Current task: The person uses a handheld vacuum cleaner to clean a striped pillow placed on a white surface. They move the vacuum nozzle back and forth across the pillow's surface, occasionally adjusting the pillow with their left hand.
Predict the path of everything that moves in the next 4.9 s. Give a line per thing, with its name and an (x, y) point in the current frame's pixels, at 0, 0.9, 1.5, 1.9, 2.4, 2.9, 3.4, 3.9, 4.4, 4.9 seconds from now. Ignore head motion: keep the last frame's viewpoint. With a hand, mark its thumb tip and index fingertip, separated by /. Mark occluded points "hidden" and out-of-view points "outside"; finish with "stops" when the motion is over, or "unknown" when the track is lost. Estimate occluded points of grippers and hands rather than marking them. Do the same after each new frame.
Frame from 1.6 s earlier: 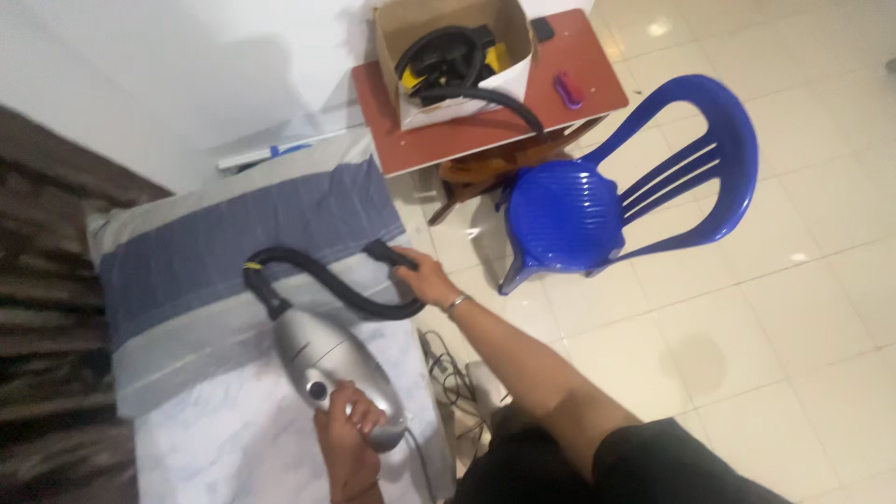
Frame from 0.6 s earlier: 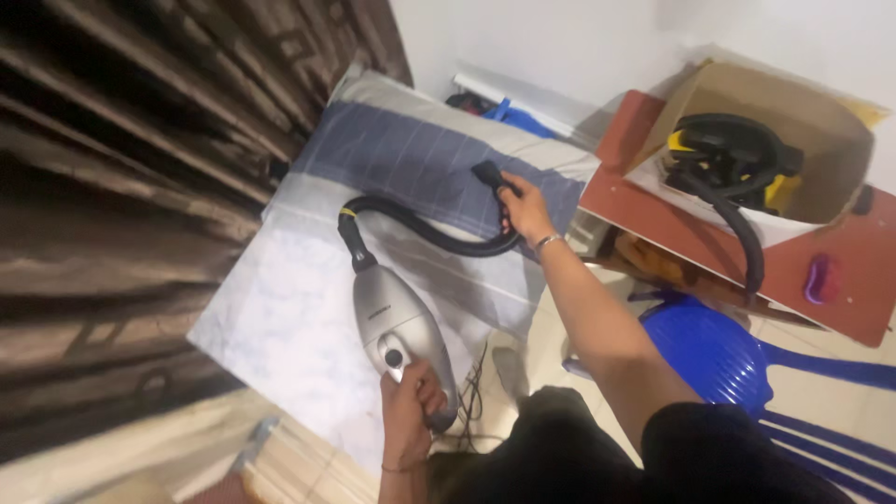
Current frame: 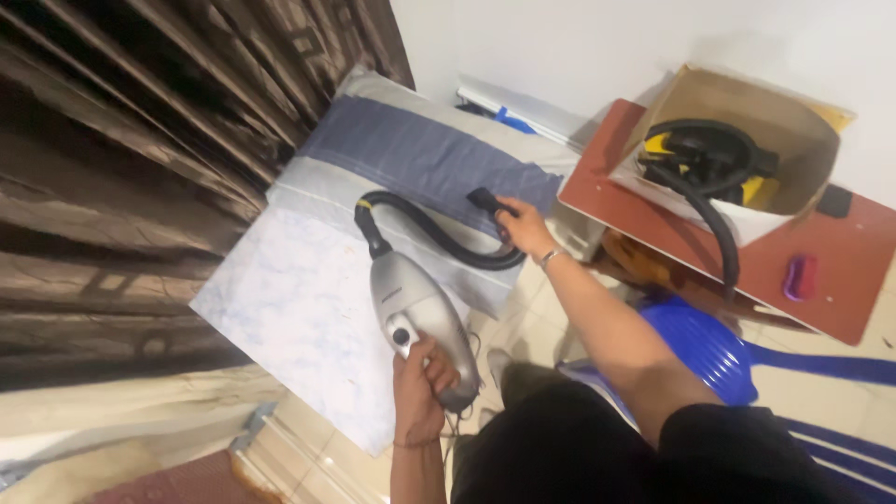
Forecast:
silver handheld vacuum cleaner with black hose: (412, 302) (404, 211) (403, 208) (404, 218) (409, 221) (397, 315) (339, 319) (292, 318) (340, 318) (394, 278)
left hand: (431, 336)/(430, 341) (437, 205)/(439, 218) (443, 212)/(444, 221) (441, 219)/(444, 228) (439, 231)/(451, 232) (427, 346)/(442, 340) (374, 345)/(387, 339) (319, 336)/(330, 332) (340, 371)/(358, 369) (397, 327)/(412, 326)
right hand: (497, 212)/(493, 198) (420, 123)/(413, 111) (440, 122)/(434, 112) (395, 113)/(392, 100) (450, 140)/(446, 124) (459, 222)/(459, 198) (400, 200)/(393, 187) (338, 171)/(334, 158) (466, 240)/(471, 222) (521, 219)/(525, 204)

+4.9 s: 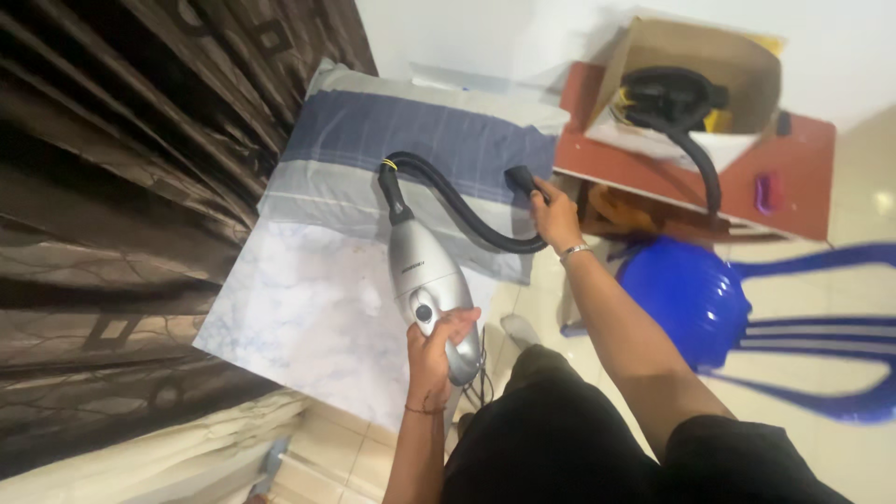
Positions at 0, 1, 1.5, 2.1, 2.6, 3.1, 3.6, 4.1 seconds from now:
silver handheld vacuum cleaner with black hose: (427, 274) (455, 255) (419, 282) (399, 217) (409, 205) (437, 303) (422, 313) (345, 319)
left hand: (452, 318)/(465, 314) (491, 268)/(493, 281) (469, 290)/(473, 304) (437, 180)/(444, 190) (447, 186)/(456, 199) (482, 309)/(489, 322) (464, 320)/(469, 331) (385, 320)/(389, 329)
right hand: (534, 195)/(534, 180) (510, 156)/(505, 142) (431, 179)/(420, 170) (385, 104)/(381, 104) (416, 107)/(409, 102) (467, 183)/(458, 166) (442, 192)/(433, 178) (348, 177)/(341, 165)

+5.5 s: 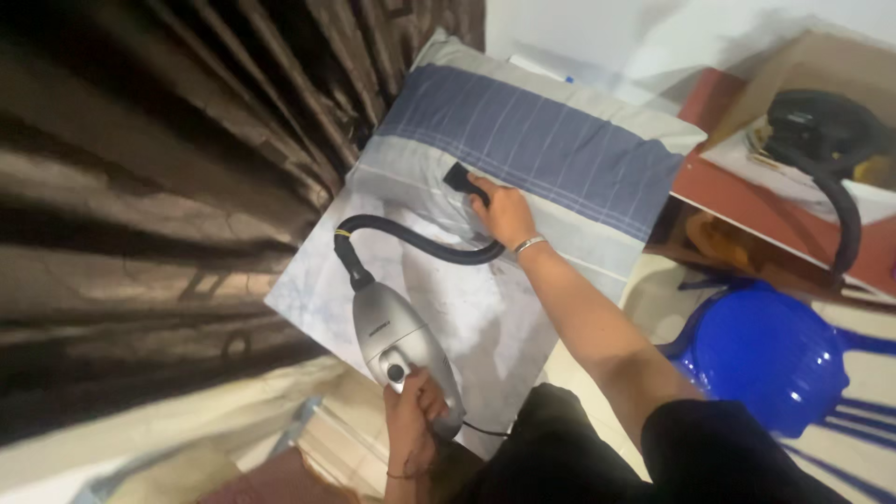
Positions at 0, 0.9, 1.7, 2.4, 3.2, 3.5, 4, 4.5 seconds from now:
silver handheld vacuum cleaner with black hose: (393, 336) (483, 313) (520, 306) (458, 337) (468, 323) (508, 294) (553, 220) (526, 188)
left hand: (423, 370)/(423, 379) (491, 368)/(481, 374) (557, 351)/(546, 370) (499, 378)/(497, 386) (512, 338)/(514, 343) (563, 314)/(560, 320) (617, 238)/(616, 250) (568, 183)/(569, 193)
right hand: (476, 198)/(473, 175) (622, 287)/(630, 274) (634, 234)/(637, 223) (541, 228)/(540, 211) (478, 175)/(472, 160) (540, 160)/(534, 148) (610, 113)/(600, 112) (513, 89)/(502, 85)

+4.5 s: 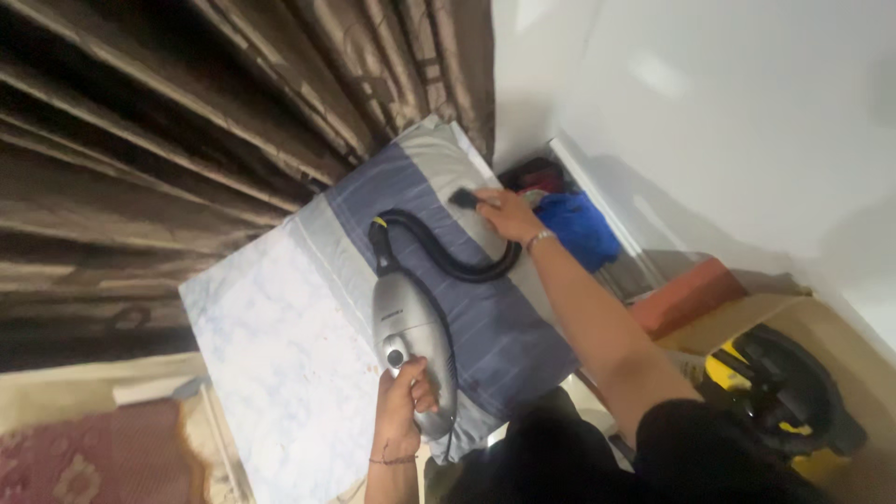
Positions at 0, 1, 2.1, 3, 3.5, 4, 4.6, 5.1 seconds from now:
silver handheld vacuum cleaner with black hose: (409, 322) (378, 295) (369, 300) (374, 299) (376, 294) (379, 298) (360, 337) (308, 415)
left hand: (421, 358)/(419, 365) (397, 327)/(394, 342) (382, 341)/(384, 353) (367, 314)/(371, 294) (371, 315)/(373, 294) (375, 312)/(375, 296) (348, 373)/(340, 362) (301, 441)/(297, 434)
right hand: (479, 206)/(477, 193) (433, 174)/(428, 154) (430, 175)/(421, 147) (419, 180)/(414, 158) (444, 212)/(443, 193) (429, 182)/(427, 161) (456, 250)/(460, 225) (420, 332)/(420, 295)

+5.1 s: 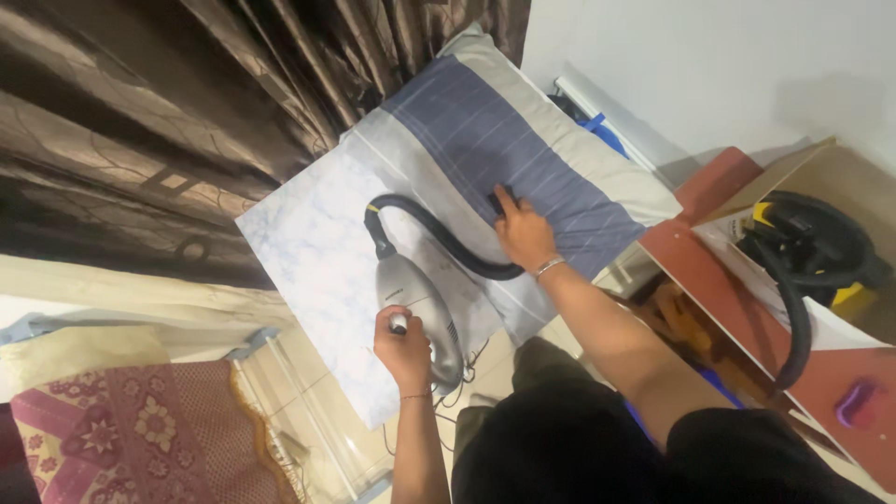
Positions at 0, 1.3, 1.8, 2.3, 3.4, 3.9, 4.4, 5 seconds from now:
silver handheld vacuum cleaner with black hose: (413, 301) (356, 291) (352, 307) (385, 251) (370, 237) (380, 240) stops
left hand: (413, 320)/(409, 313) (358, 306)/(354, 302) (334, 332)/(336, 330) (363, 243)/(375, 242) (387, 201)/(397, 171) stops
right hand: (501, 220)/(498, 185) (486, 223)/(495, 191) (533, 264)/(563, 231) (487, 257)/(502, 233) (447, 172)/(464, 183) (472, 195)/(491, 211) (498, 218)/(512, 247) (459, 192)/(482, 208)

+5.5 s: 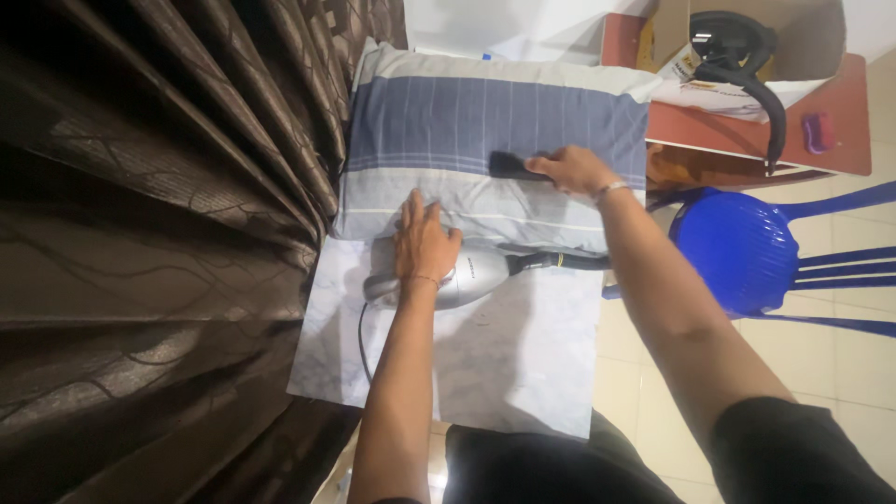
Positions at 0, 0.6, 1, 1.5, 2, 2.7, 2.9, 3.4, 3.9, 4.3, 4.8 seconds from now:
silver handheld vacuum cleaner with black hose: (462, 273) (463, 271) (465, 271) (466, 271) (465, 270) (452, 281) (456, 286) (458, 256) (457, 262) (449, 252) (481, 266)
left hand: (456, 228)/(437, 200) (457, 226)/(438, 202) (458, 227)/(440, 203) (459, 226)/(440, 203) (457, 230)/(439, 208) (454, 238)/(445, 215) (497, 230)/(493, 201) (574, 246)/(578, 191) (582, 288)/(571, 250) (588, 314)/(572, 287) (590, 293)/(574, 273)
right hand: (527, 164)/(547, 180) (497, 168)/(512, 171) (572, 163)/(596, 190) (514, 153)/(531, 174) (466, 167)/(486, 174) (642, 214)/(633, 227) (653, 223)/(646, 234) (642, 171)/(642, 167) (640, 223)/(635, 233) (638, 253)/(637, 251) (640, 232)/(631, 226)

